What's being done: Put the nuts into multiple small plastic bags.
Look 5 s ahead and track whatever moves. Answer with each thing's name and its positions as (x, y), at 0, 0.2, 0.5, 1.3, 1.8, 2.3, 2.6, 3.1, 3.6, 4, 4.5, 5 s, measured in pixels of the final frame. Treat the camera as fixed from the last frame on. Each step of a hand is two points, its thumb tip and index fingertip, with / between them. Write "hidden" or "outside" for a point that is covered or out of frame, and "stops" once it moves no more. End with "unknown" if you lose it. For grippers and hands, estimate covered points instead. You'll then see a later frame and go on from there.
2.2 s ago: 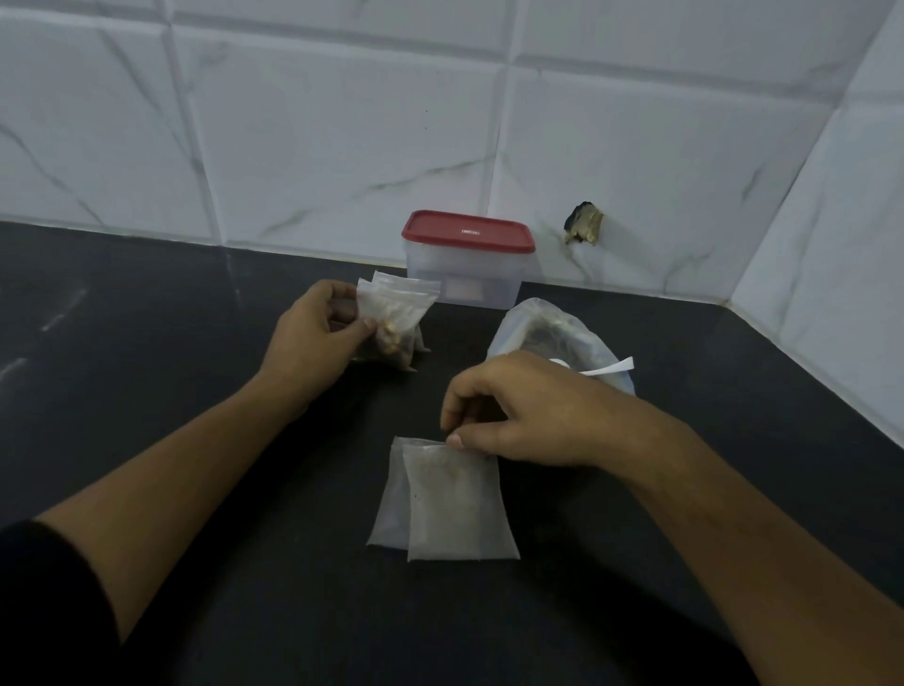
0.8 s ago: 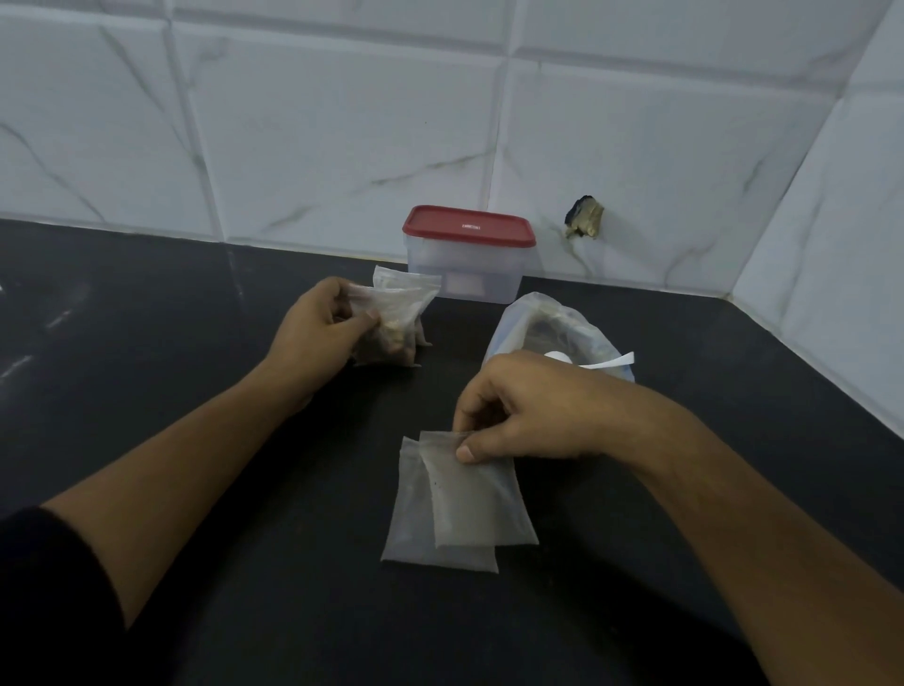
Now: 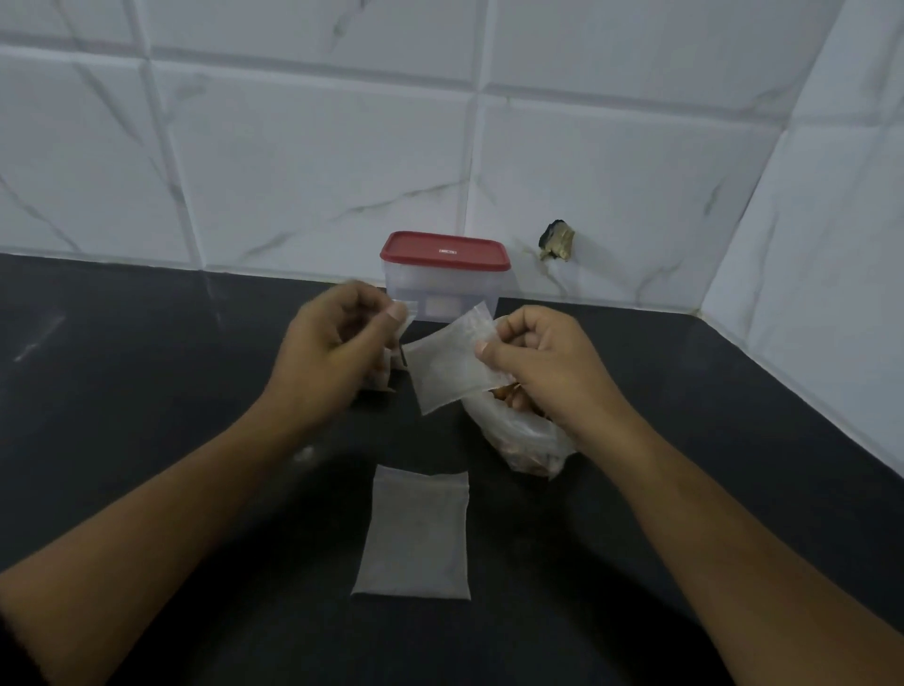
small clear zip bag: (455, 362) (452, 342) (443, 348) (448, 367) (432, 358) (427, 365) (419, 355) (453, 350) (457, 373) (459, 377) stops
white plastic measuring spoon: (554, 385) (554, 385) (554, 385) (554, 385) (554, 385) (554, 385) (554, 385) (563, 372) (579, 377) (575, 379) (558, 380) (541, 380)
left hand: (403, 319)/(401, 325) (441, 344)/(446, 353) (441, 344)/(442, 357) (446, 346)/(441, 330) (466, 395)/(445, 313) (474, 380)/(452, 341) (468, 365)/(447, 338) (498, 355)/(472, 328) (503, 386)/(479, 354) (502, 390)/(482, 358) stops
right hand: (477, 345)/(488, 349) (460, 341)/(464, 345) (456, 356)/(453, 353) (480, 345)/(450, 330) (466, 346)/(442, 336) (437, 360)/(441, 373) (533, 310)/(530, 313) (586, 365)/(579, 366) (583, 345)/(593, 378) (581, 345)/(587, 377) (570, 343)/(574, 380) (563, 349)/(559, 380)

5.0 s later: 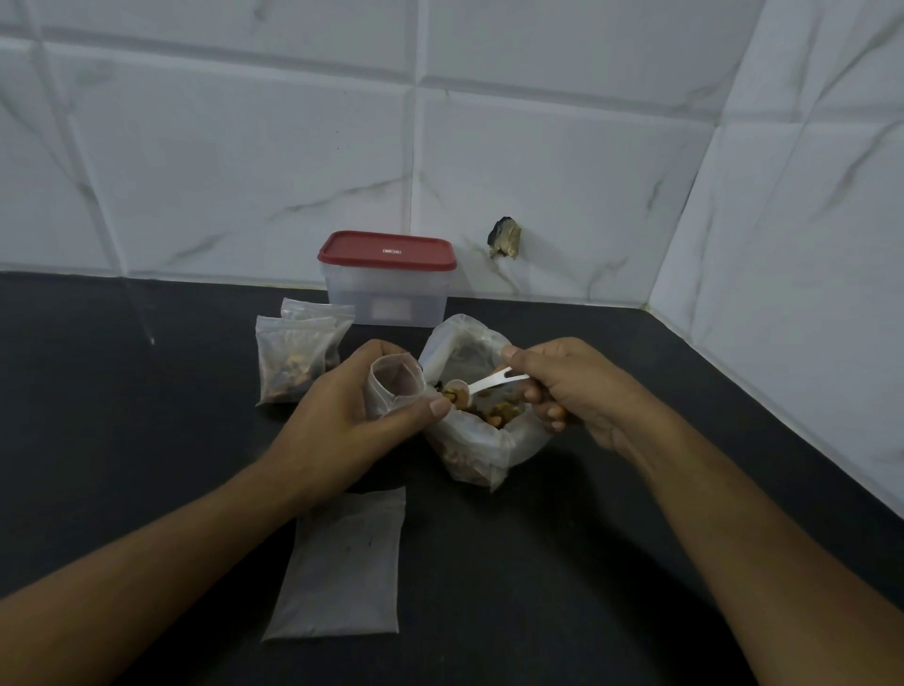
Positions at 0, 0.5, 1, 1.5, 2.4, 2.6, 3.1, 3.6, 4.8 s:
white plastic measuring spoon: (480, 385) (473, 388) (486, 385) (489, 343) (416, 377) (417, 368) (412, 382) (463, 325) (465, 385)
left hand: (442, 400)/(420, 367) (433, 399)/(419, 362) (435, 395)/(417, 364) (434, 393)/(413, 360) (437, 397)/(417, 367) (435, 394)/(415, 362) (433, 395)/(414, 368) (427, 389)/(410, 356) (426, 392)/(411, 360)
right hand: (505, 350)/(502, 383) (494, 359)/(489, 389) (521, 371)/(500, 384) (533, 340)/(506, 346) (454, 367)/(434, 364) (460, 351)/(442, 353) (453, 372)/(436, 372) (508, 322)/(491, 325) (499, 375)/(479, 384)

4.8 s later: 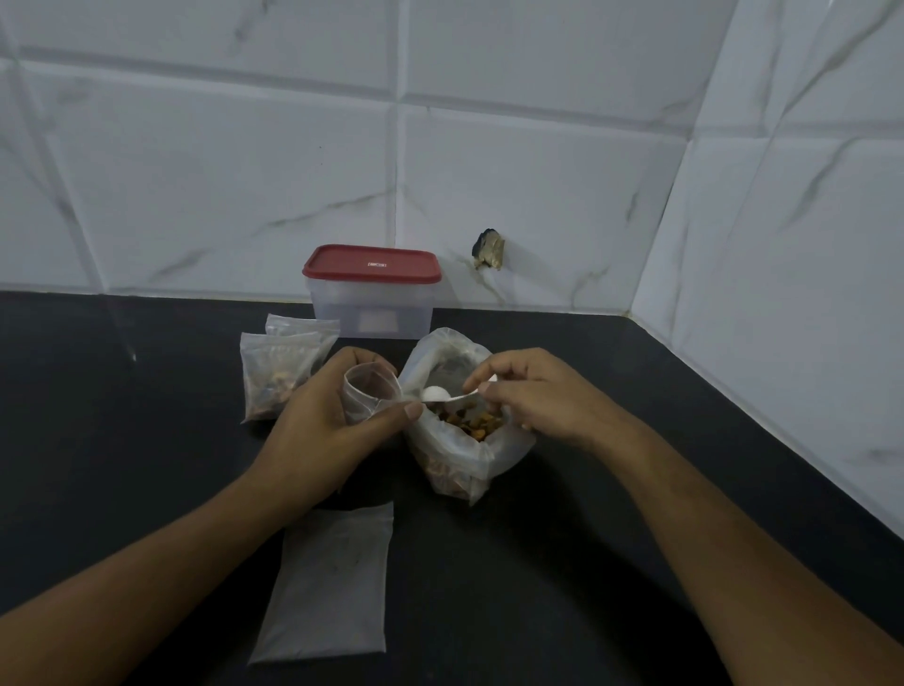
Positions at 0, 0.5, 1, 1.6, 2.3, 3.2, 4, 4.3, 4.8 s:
white plastic measuring spoon: (451, 397) (478, 397) (454, 402) (467, 407) (468, 354) (404, 396) (485, 399) (484, 424) (489, 385)
right hand: (484, 387)/(465, 396) (504, 369)/(487, 385) (484, 381)/(463, 394) (503, 386)/(481, 400) (514, 350)/(490, 351) (434, 382)/(411, 385) (522, 392)/(504, 390) (505, 420)/(483, 418) (521, 384)/(500, 379)

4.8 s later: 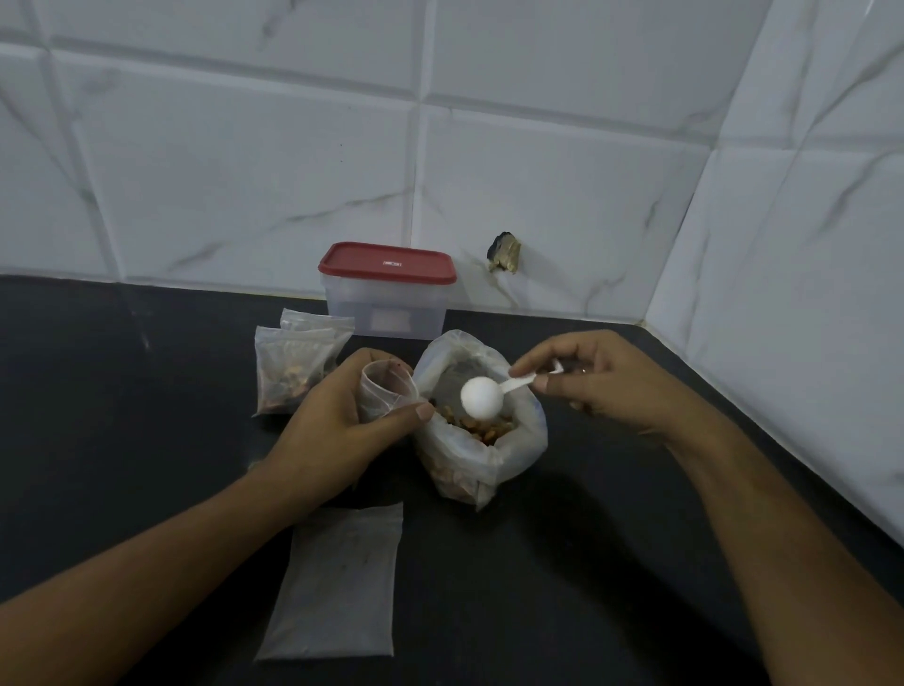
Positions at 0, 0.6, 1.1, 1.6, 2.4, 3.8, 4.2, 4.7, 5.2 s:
white plastic measuring spoon: (503, 389) (490, 416) (495, 423) (479, 403) (467, 428) (474, 395) (476, 396) (491, 377) (489, 374)
right hand: (535, 389)/(515, 384) (520, 407)/(498, 405) (524, 403)/(503, 403) (509, 389)/(490, 386) (494, 404)/(470, 405) (498, 394)/(489, 398) (495, 365)/(514, 413) (526, 364)/(517, 389) (527, 363)/(520, 389)

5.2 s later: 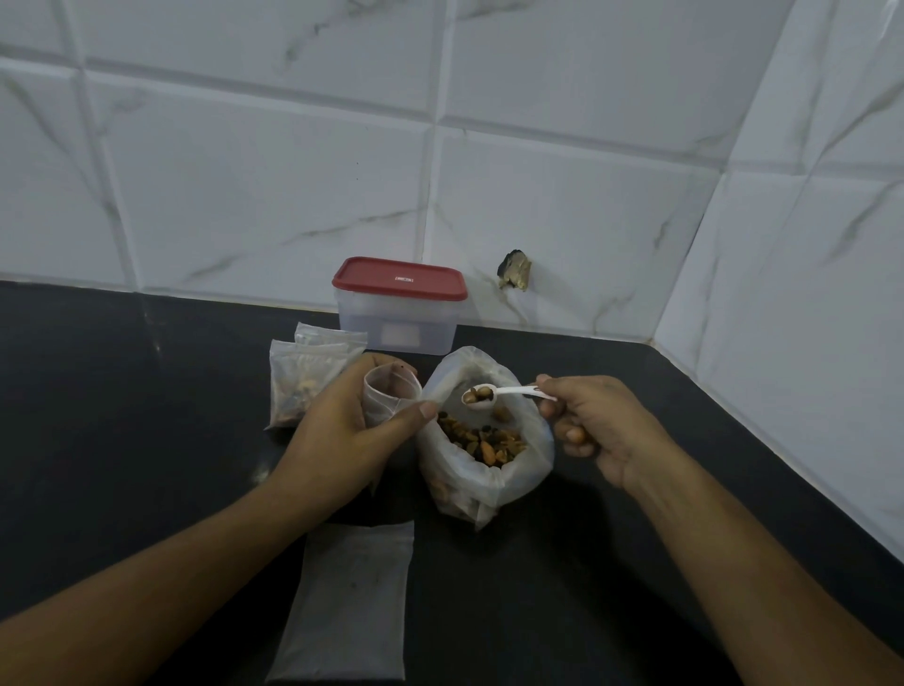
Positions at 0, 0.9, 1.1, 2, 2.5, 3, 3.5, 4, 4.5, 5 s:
small clear zip bag: (391, 396) (399, 404) (400, 404) (401, 409) (393, 430) (388, 444) (341, 391) (339, 389) (352, 442) (352, 379)
white plastic measuring spoon: (500, 392) (480, 364) (436, 362) (418, 378) (491, 415) (478, 429) stops
left hand: (431, 408)/(418, 377) (435, 420)/(423, 381) (437, 421)/(425, 380) (439, 424)/(424, 380) (383, 368)/(419, 375) (388, 390)/(394, 392) (309, 346)/(323, 358) (277, 315)/(309, 337) (333, 360)/(346, 348) (328, 369)/(330, 371)
right hand: (538, 382)/(531, 407) (531, 360)/(523, 377) (503, 358)/(489, 374) (493, 367)/(477, 367) (522, 408)/(511, 407) (510, 381)/(510, 371) (365, 381)/(365, 385) (368, 375)/(361, 383) (366, 420)/(357, 427) (371, 430)/(372, 388)

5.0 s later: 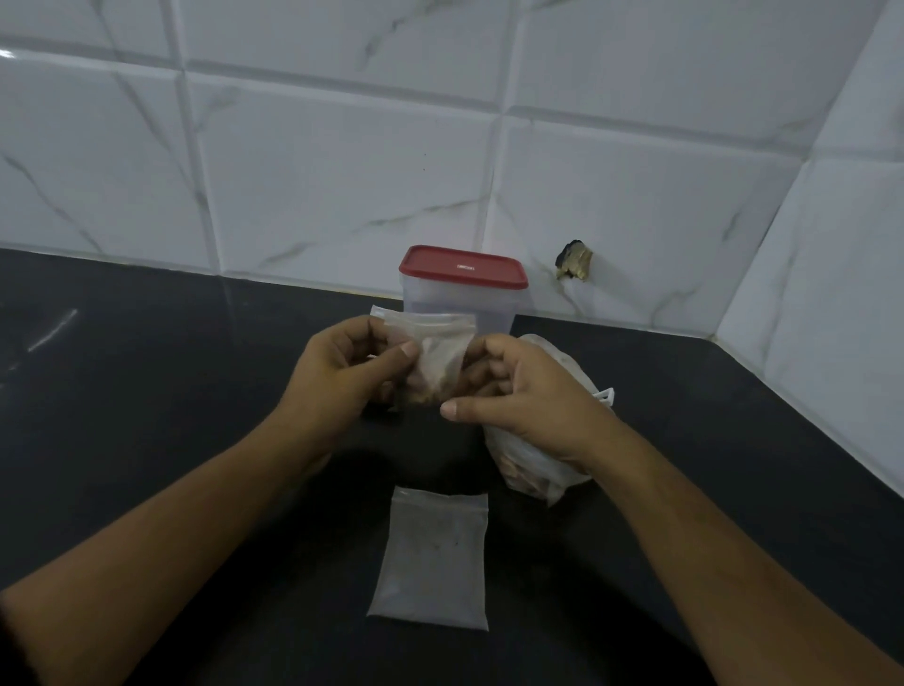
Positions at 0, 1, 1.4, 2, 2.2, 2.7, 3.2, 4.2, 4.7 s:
small clear zip bag: (431, 358) (433, 370) (437, 382) (439, 383) (439, 382) (438, 384) (438, 390) (447, 379) (454, 392)
left hand: (410, 348)/(411, 350) (409, 342)/(419, 341) (413, 348)/(417, 351) (410, 352)/(414, 352) (421, 362)/(425, 354) (420, 359)/(425, 356) (434, 362)/(437, 360) (416, 345)/(417, 354) (434, 350)/(435, 359)
right hand: (448, 406)/(448, 368) (463, 356)/(466, 346) (472, 357)/(475, 353) (475, 356)/(473, 356) (473, 355)/(469, 356) (470, 357)/(466, 353) (460, 358)/(455, 356) (469, 351)/(467, 354) (454, 356)/(456, 356)

